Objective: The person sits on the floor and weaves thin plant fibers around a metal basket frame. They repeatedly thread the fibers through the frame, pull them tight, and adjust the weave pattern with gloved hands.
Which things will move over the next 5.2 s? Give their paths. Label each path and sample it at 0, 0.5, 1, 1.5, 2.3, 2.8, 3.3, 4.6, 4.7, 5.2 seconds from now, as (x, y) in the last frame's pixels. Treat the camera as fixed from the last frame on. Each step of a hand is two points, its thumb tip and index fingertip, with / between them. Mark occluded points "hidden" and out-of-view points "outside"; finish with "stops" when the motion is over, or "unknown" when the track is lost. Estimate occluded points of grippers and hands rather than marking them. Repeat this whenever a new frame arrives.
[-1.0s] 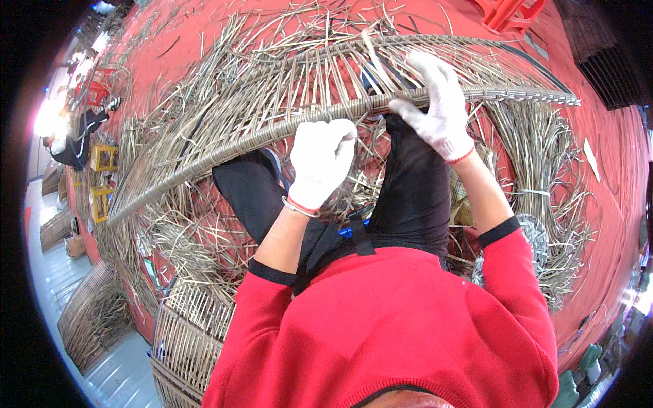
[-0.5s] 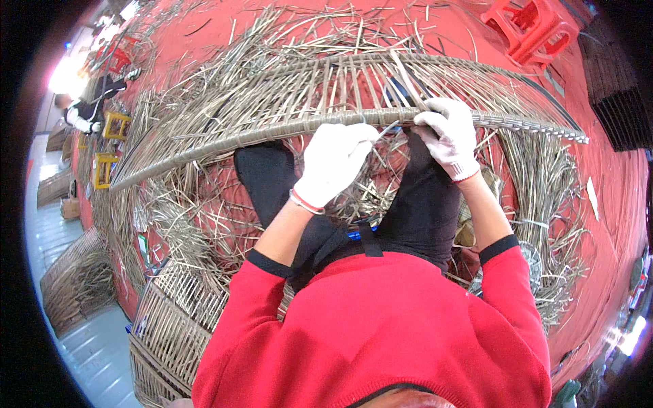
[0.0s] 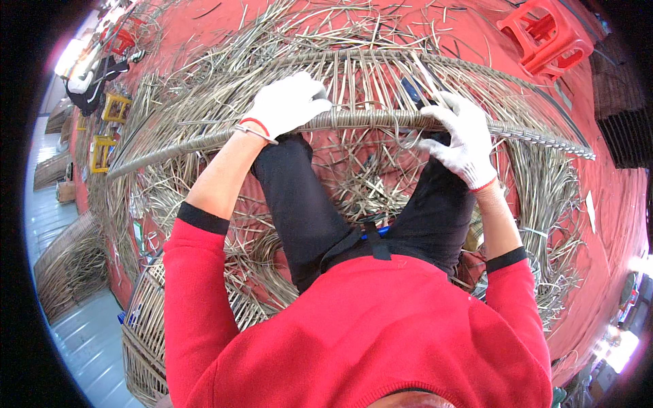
curved woven basket frame: (342, 92) (349, 88) (345, 89) (335, 92) (332, 93) (315, 95) (294, 95) (271, 101) stops
thin weaving fiber strip: (398, 131) (393, 118) (336, 129) (325, 142) (315, 147) (300, 184) (320, 148) (225, 157) (223, 155) (225, 128)
left hand: (325, 106)/(319, 100) (340, 108)/(327, 110) (312, 161)/(296, 163) (310, 155)/(307, 163) (292, 162)/(294, 171) (240, 133)/(253, 124) (275, 95)/(281, 91) (153, 182)/(161, 197) (152, 172)/(159, 185) (146, 116)/(157, 118)
right hand: (424, 142)/(429, 111) (421, 138)/(426, 110) (415, 134)/(426, 107) (390, 136)/(395, 115) (376, 132)/(372, 124) (354, 138)/(355, 109) (334, 141)/(317, 106) (320, 125)/(316, 111) (320, 124)/(317, 111) (320, 118)/(322, 113)

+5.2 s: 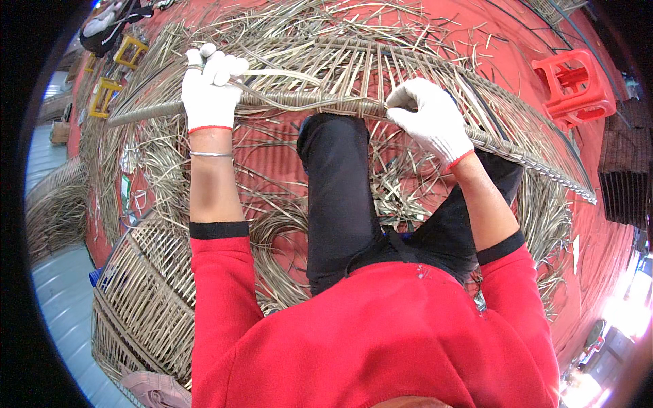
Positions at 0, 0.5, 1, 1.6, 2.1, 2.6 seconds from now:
curved woven basket frame: (345, 78) (346, 77) (347, 75) (345, 77) (341, 74) (330, 74)
thin weaving fiber strip: (276, 90) (291, 40) (304, 40) (302, 45) (306, 43) (267, 103)
left hand: (184, 51)/(200, 54) (208, 17)/(215, 20) (219, 10)/(232, 13) (226, 27)/(232, 30) (229, 30)/(242, 28) (182, 99)/(190, 104)
right hand: (392, 111)/(392, 106) (395, 110)/(395, 104) (399, 99)/(397, 91) (388, 106)/(396, 101) (406, 89)/(409, 85) (406, 108)/(398, 102)

